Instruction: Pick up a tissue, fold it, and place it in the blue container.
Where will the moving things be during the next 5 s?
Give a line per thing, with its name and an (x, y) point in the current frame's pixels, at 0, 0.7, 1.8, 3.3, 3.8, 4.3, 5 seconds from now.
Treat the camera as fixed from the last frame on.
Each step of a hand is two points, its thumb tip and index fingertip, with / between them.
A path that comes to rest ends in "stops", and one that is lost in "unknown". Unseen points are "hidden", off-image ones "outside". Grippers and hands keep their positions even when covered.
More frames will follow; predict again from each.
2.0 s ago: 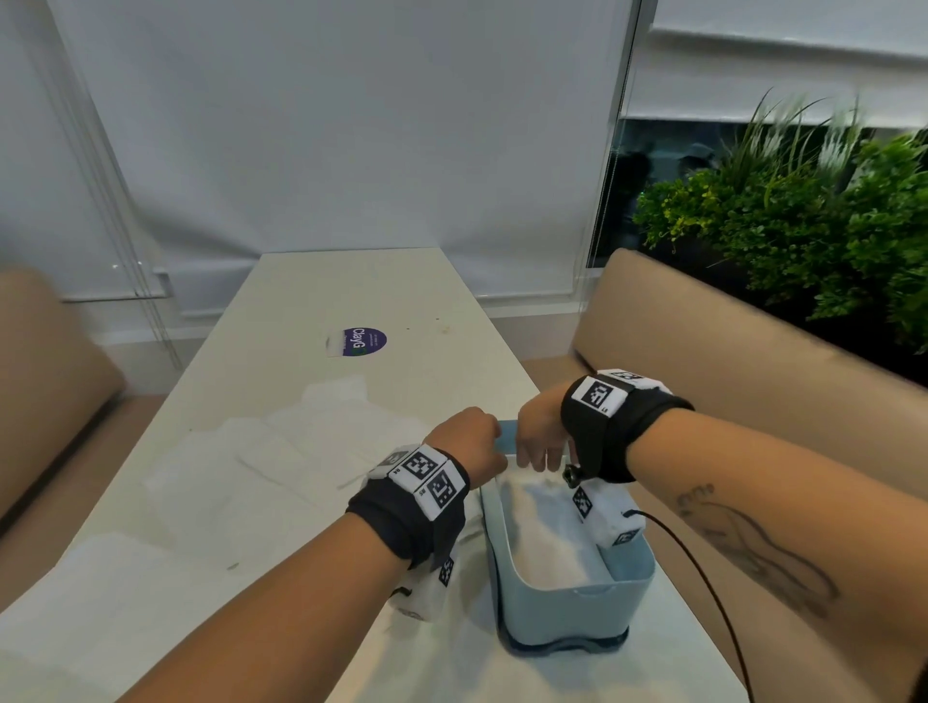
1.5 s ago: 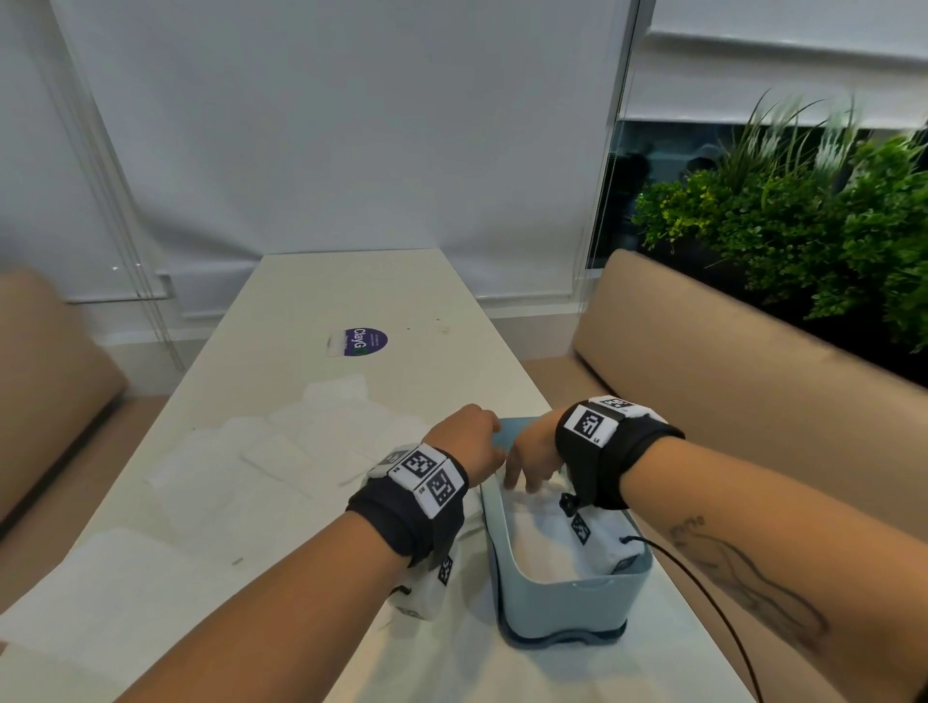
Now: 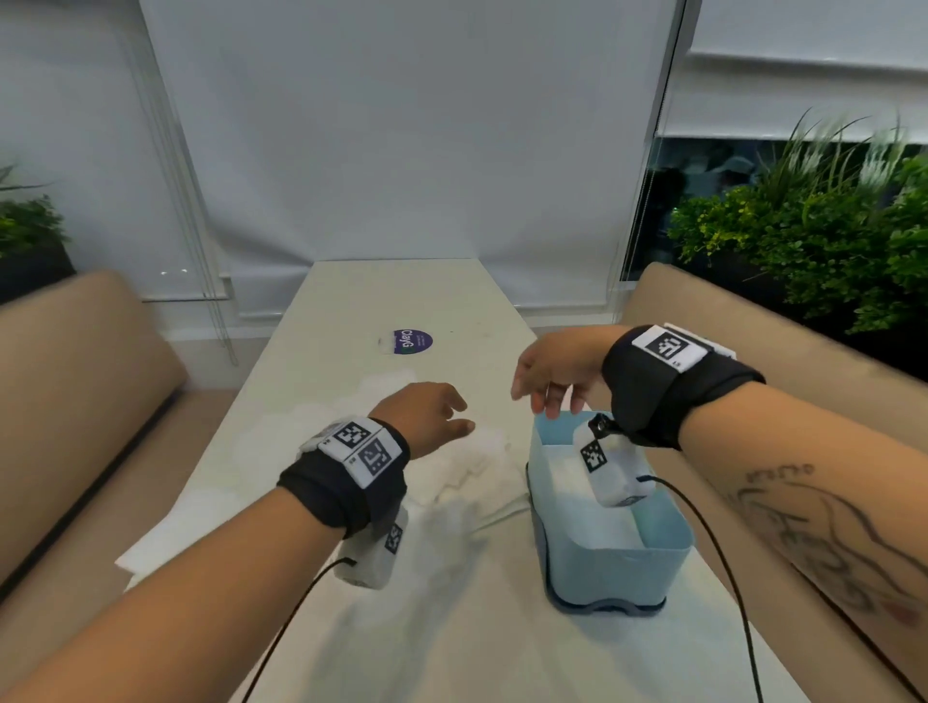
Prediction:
white paper tissue: (181, 536) (181, 536) (285, 584) (374, 423) (370, 473) (397, 461) (431, 436)
left hand: (475, 420)/(464, 404) (187, 573)/(181, 551) (245, 557)/(238, 536) (295, 395)/(363, 505) (349, 412)/(367, 413) (386, 427)/(399, 408) (420, 440)/(439, 422)
right hand: (516, 392)/(518, 397) (285, 544)/(313, 528) (344, 530)/(359, 528) (418, 390)/(383, 380) (428, 449)/(398, 451) (459, 449)/(407, 393) (436, 404)/(449, 410)

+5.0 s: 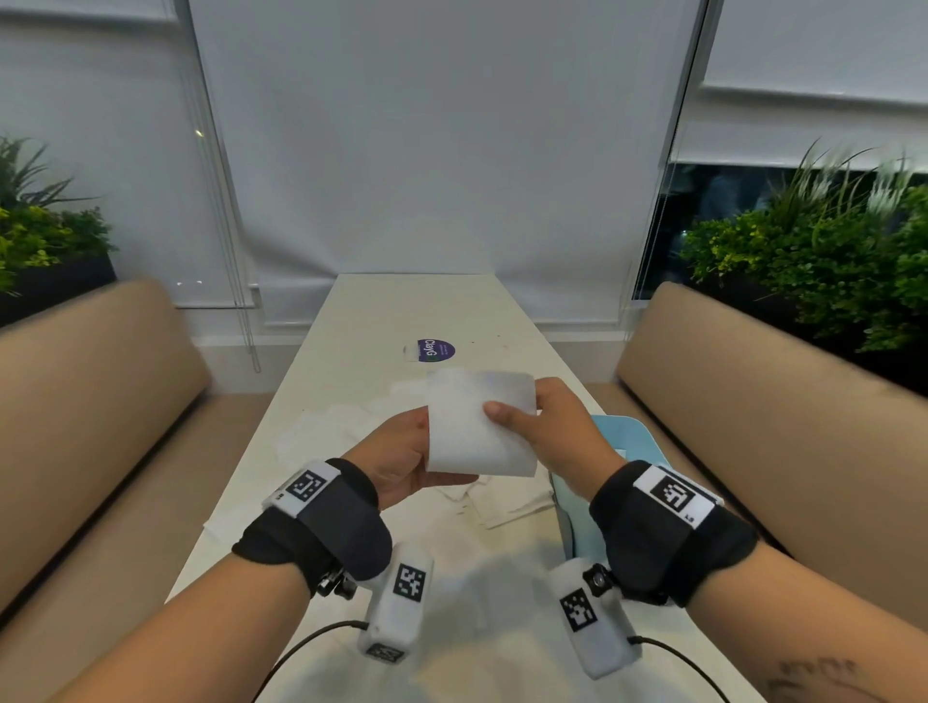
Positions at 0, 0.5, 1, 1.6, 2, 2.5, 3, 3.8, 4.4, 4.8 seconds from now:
white paper tissue: (481, 423) (497, 425) (567, 408) (634, 493) (631, 519) stops
white paper tissue: hidden hidden hidden hidden hidden hidden hidden (342, 583) (359, 593) (355, 596)
left hand: (465, 431)/(483, 414) (463, 396)/(496, 411) (538, 425)/(522, 400) (595, 474)/(596, 480) (596, 506)/(585, 512) (598, 503)/(583, 499) (480, 437)/(477, 442) (314, 544)/(307, 541) (335, 553)/(329, 538) (328, 541)/(321, 510)
right hand: (482, 398)/(491, 405) (498, 397)/(511, 400) (606, 415)/(624, 387) (653, 496)/(645, 487) (652, 510)/(651, 502) (648, 529)/(654, 514) (544, 440)/(550, 443) (372, 566)/(392, 543) (391, 553)/(403, 547) (386, 568)/(402, 559)

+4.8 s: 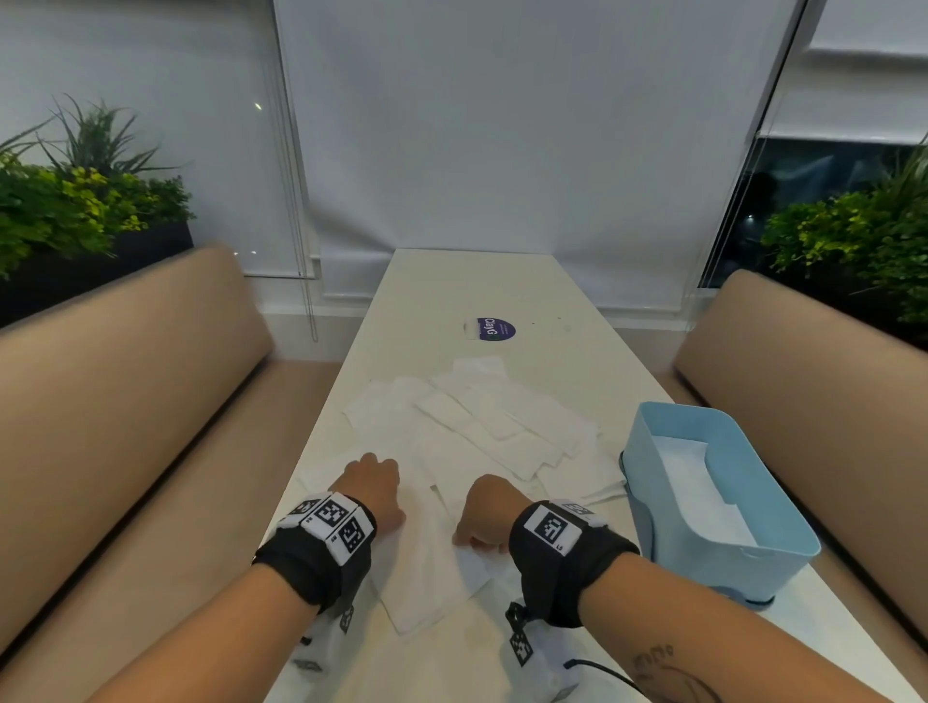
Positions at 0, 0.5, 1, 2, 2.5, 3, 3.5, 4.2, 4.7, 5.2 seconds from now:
white paper tissue: (428, 562) (426, 567) (424, 563) (473, 380) (522, 411) (553, 442) (542, 443) (502, 438) (513, 417) (528, 407)
left hand: (403, 508)/(394, 478) (401, 480)/(408, 462) (396, 463)/(395, 461) (423, 338)/(485, 408) (487, 417)/(511, 387) (531, 403)/(558, 414) (538, 424)/(545, 416) (472, 389)/(476, 404) (517, 427)/(476, 377) (521, 440)/(535, 410)
right hand: (459, 539)/(477, 532) (462, 542)/(480, 531) (464, 525)/(482, 521) (506, 363)/(496, 360) (550, 407)/(553, 414) (552, 415)/(565, 407) (548, 414)/(570, 389) (529, 410)/(539, 433) (549, 387)/(554, 414) (545, 382)/(556, 399)

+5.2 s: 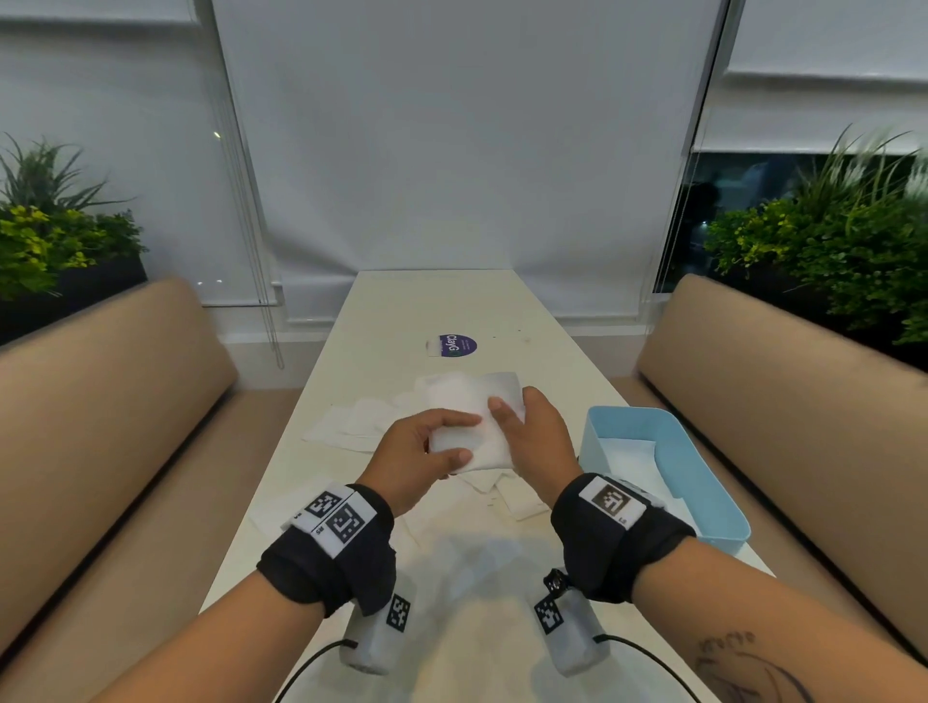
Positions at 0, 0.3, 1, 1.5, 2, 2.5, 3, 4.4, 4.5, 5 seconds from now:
white paper tissue: (474, 420) (476, 410) (568, 377) (660, 421) (658, 440) (654, 465) (660, 467) (637, 482) stops
left hand: (469, 453)/(478, 422) (472, 456)/(473, 406) (538, 410)/(547, 375) (609, 420)/(622, 415) (610, 433)/(613, 433) (606, 454)/(596, 456) (604, 466)/(607, 467) (610, 435)/(600, 406) (594, 425)/(584, 401) (473, 430)/(463, 418)
right hand: (490, 394)/(503, 410) (475, 452)/(492, 411) (599, 379)/(603, 393) (690, 407)/(683, 417) (671, 430)/(676, 432) (667, 453)/(664, 446) (670, 455)/(667, 443) (623, 466)/(618, 465) (616, 446)/(614, 453) (506, 383)/(515, 391)

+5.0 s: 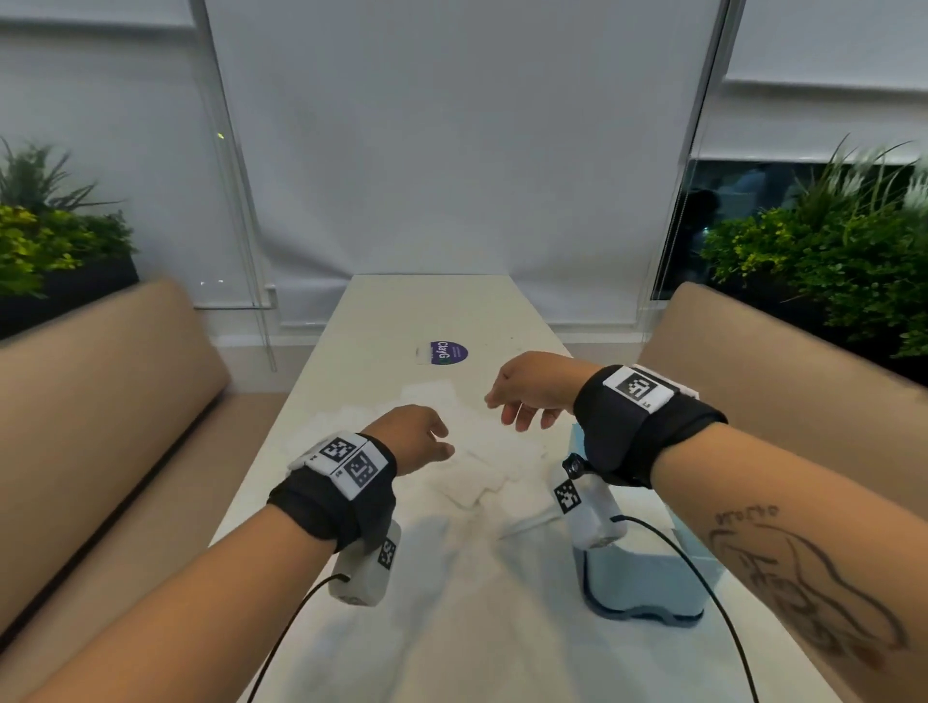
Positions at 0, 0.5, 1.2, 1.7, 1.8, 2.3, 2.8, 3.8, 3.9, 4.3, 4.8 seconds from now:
white paper tissue: hidden (347, 597) (343, 603) (356, 535) (373, 523) (408, 472) (438, 460) (455, 462) (454, 461) (465, 459) (476, 477)
left hand: (452, 445)/(443, 432) (309, 546)/(303, 521) (308, 569)/(311, 533) (318, 489)/(284, 529) (324, 466)/(298, 525) (388, 426)/(392, 429) (419, 439)/(423, 417) (421, 437)/(425, 405) (426, 429)/(419, 395) (457, 451)/(438, 404) (482, 435)/(462, 410)
right hand: (486, 398)/(495, 406) (371, 538)/(392, 536) (356, 551)/(375, 546) (362, 491)/(366, 497) (366, 477)/(367, 478) (435, 418)/(431, 423) (464, 435)/(448, 420) (491, 421)/(497, 442) (489, 432)/(506, 443) (489, 410)/(504, 423) (490, 429)/(497, 432)

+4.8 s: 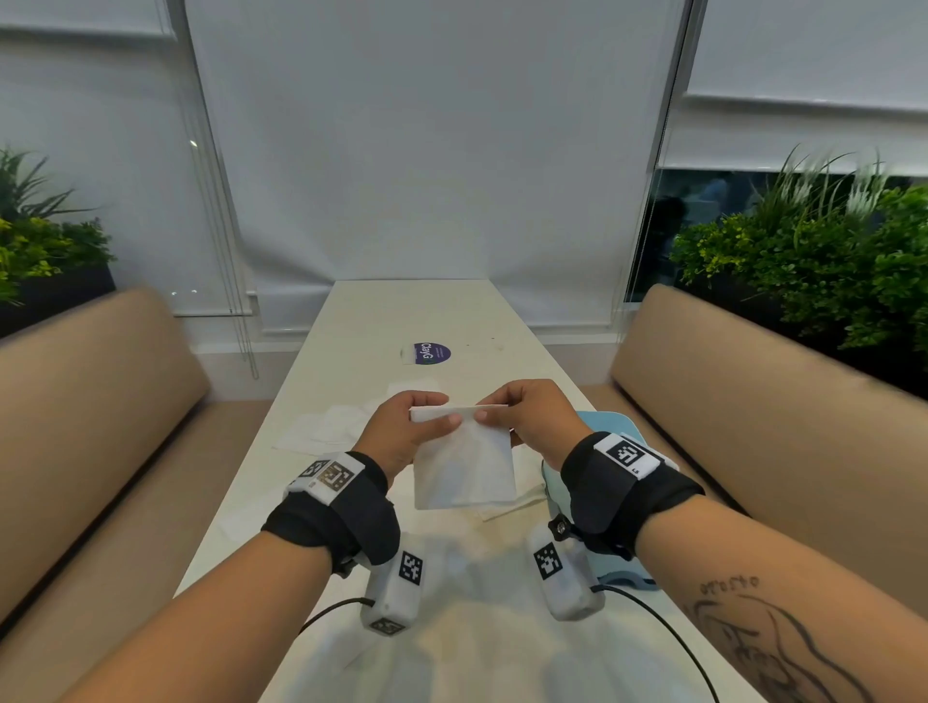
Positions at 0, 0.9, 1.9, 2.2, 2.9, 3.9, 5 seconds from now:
light blue plastic container: (603, 481) (603, 481) (603, 481) (603, 481) (622, 497) (607, 505) (607, 505)
white paper tissue: (463, 457) (516, 439) (619, 495) (615, 505) stops
left hand: (466, 419)/(448, 397) (488, 382)/(505, 376) (579, 460)/(578, 466) (579, 479)/(577, 482) (573, 470)/(558, 441) (551, 451)/(542, 445) (322, 573)/(323, 548)
right hand: (474, 414)/(481, 416) (546, 410)/(555, 413) (629, 475)/(621, 455) (628, 502)/(627, 476) (656, 440)/(649, 438) (631, 468)/(640, 472) (365, 560)/(382, 539)

